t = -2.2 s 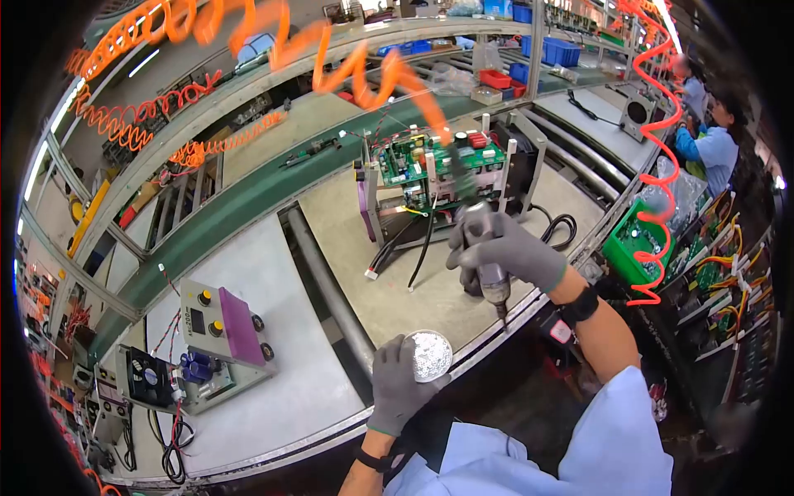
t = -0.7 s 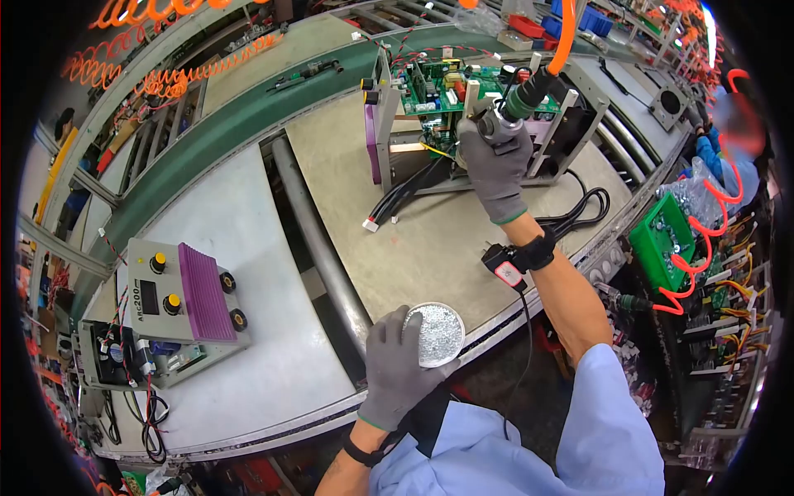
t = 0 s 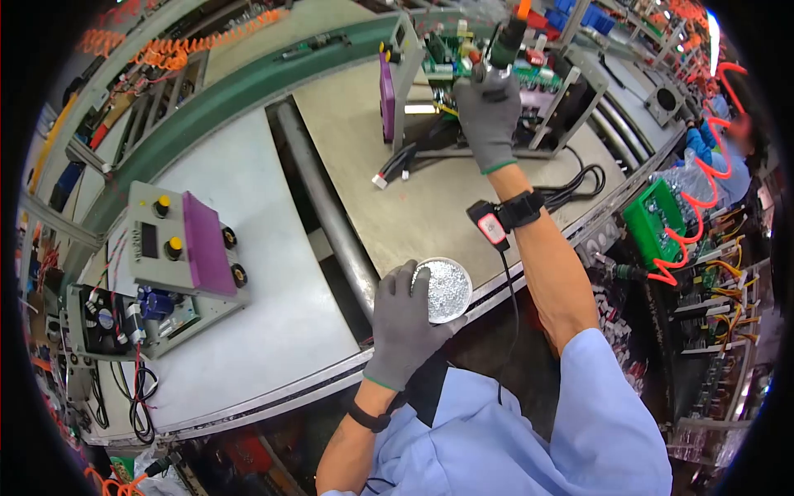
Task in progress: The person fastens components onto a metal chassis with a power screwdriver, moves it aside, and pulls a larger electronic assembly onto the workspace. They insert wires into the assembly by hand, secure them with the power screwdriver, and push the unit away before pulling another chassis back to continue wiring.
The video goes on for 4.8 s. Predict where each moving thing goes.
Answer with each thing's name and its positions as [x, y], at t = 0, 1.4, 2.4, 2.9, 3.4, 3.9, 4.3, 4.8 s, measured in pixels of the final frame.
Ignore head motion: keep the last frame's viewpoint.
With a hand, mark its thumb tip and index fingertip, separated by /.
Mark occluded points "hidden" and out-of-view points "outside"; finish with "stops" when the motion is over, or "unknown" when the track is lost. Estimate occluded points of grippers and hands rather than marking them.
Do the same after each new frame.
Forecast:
pneumatic power screwdriver: [494, 77] [576, 98] [423, 136] [261, 210] [262, 240] stops
right hand: [457, 85]/[477, 75] [545, 90]/[558, 88] [382, 172]/[398, 145] [229, 213]/[245, 207] [294, 233]/[293, 216] [608, 111]/[631, 90] [585, 43]/[557, 44] [602, 77]/[578, 75]

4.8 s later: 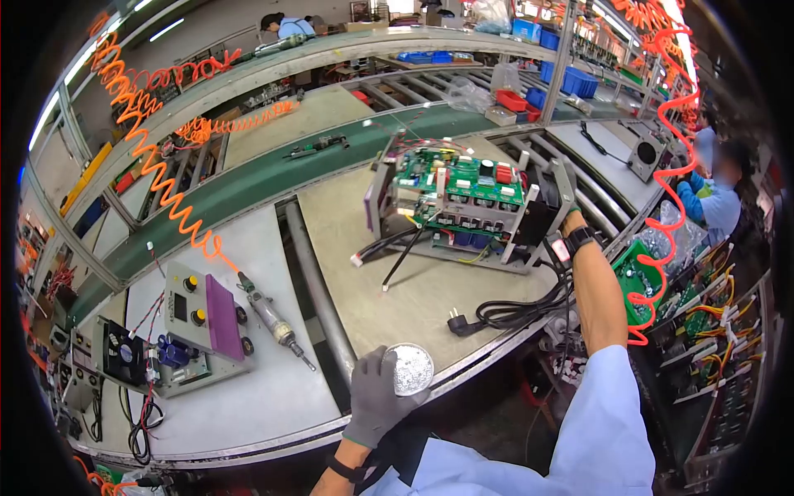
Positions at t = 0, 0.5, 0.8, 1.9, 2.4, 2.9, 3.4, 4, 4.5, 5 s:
electronic assembly with green circuit board: [469, 203] [518, 198] [415, 185] [415, 185] [415, 185] [419, 188] [436, 219] stops
bundled black power cord: [515, 312] [515, 312] [480, 367] [316, 215] stops
left hand: [424, 389]/[396, 355] [409, 390]/[378, 359] [401, 383]/[366, 355] [410, 381]/[375, 350] [405, 382]/[373, 354] [410, 378]/[375, 347] [417, 373]/[387, 340] stops
right hand: [564, 159]/[543, 162] [600, 211]/[586, 208] [508, 368]/[514, 331] [279, 209]/[291, 195] [483, 189]/[499, 180] [489, 171]/[494, 162] [515, 284]/[523, 267] [412, 363]/[409, 352] [406, 364]/[403, 357] [472, 262]/[474, 258]

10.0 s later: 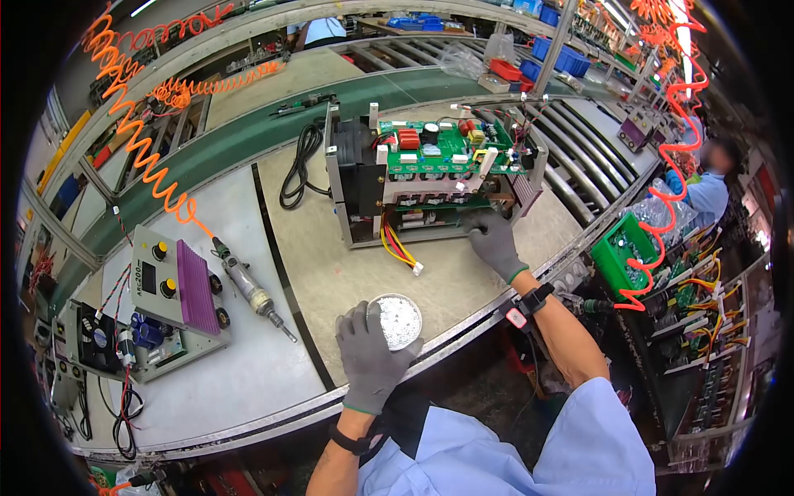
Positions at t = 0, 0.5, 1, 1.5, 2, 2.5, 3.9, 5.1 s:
right hand: [473, 230]/[467, 221] [460, 222]/[461, 217] [458, 221]/[462, 217] [459, 220]/[462, 216] [460, 220]/[463, 216] [458, 219]/[462, 216] [471, 232]/[465, 222] [410, 326]/[408, 320]

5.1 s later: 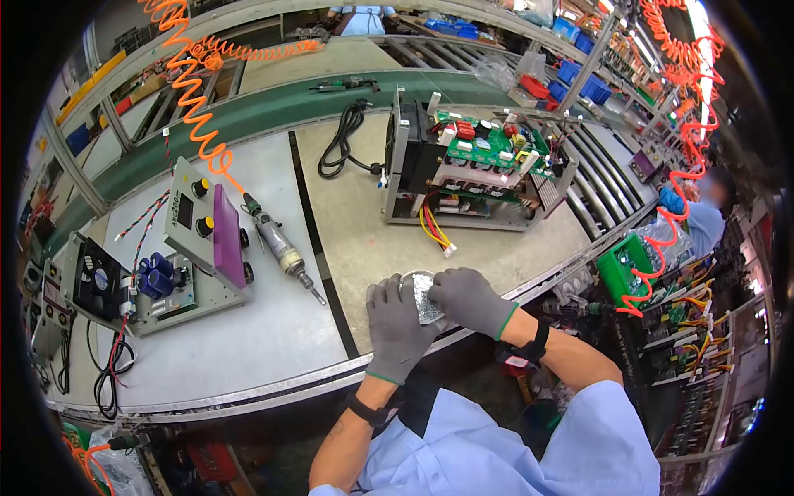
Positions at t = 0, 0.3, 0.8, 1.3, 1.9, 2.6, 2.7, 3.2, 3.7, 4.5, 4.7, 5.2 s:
right hand: [439, 302]/[438, 296] [437, 283]/[437, 276] [441, 210]/[443, 206] [435, 212]/[437, 209] [437, 206]/[440, 206] stops

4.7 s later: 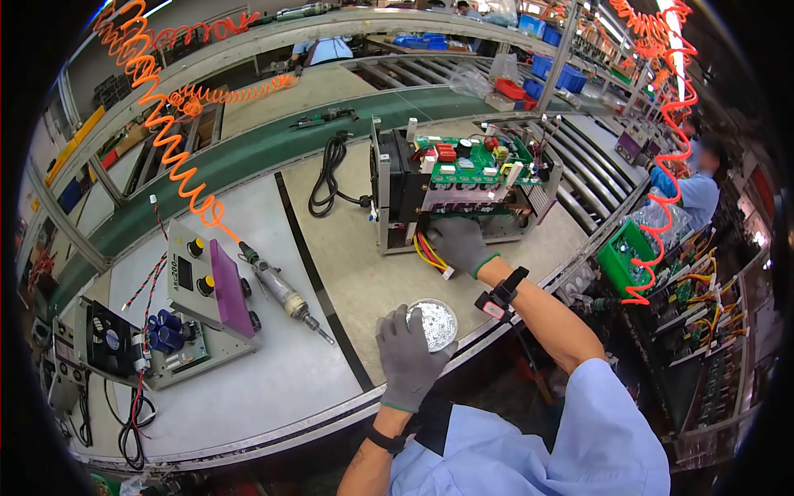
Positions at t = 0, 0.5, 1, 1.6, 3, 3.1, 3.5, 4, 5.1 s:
right hand: [431, 231]/[433, 233] [430, 231]/[432, 231] [430, 230]/[431, 230] [430, 233]/[431, 231] [433, 235]/[430, 231] [433, 236]/[430, 231] [425, 243]/[422, 240] [430, 251]/[432, 250] [426, 236]/[428, 235]

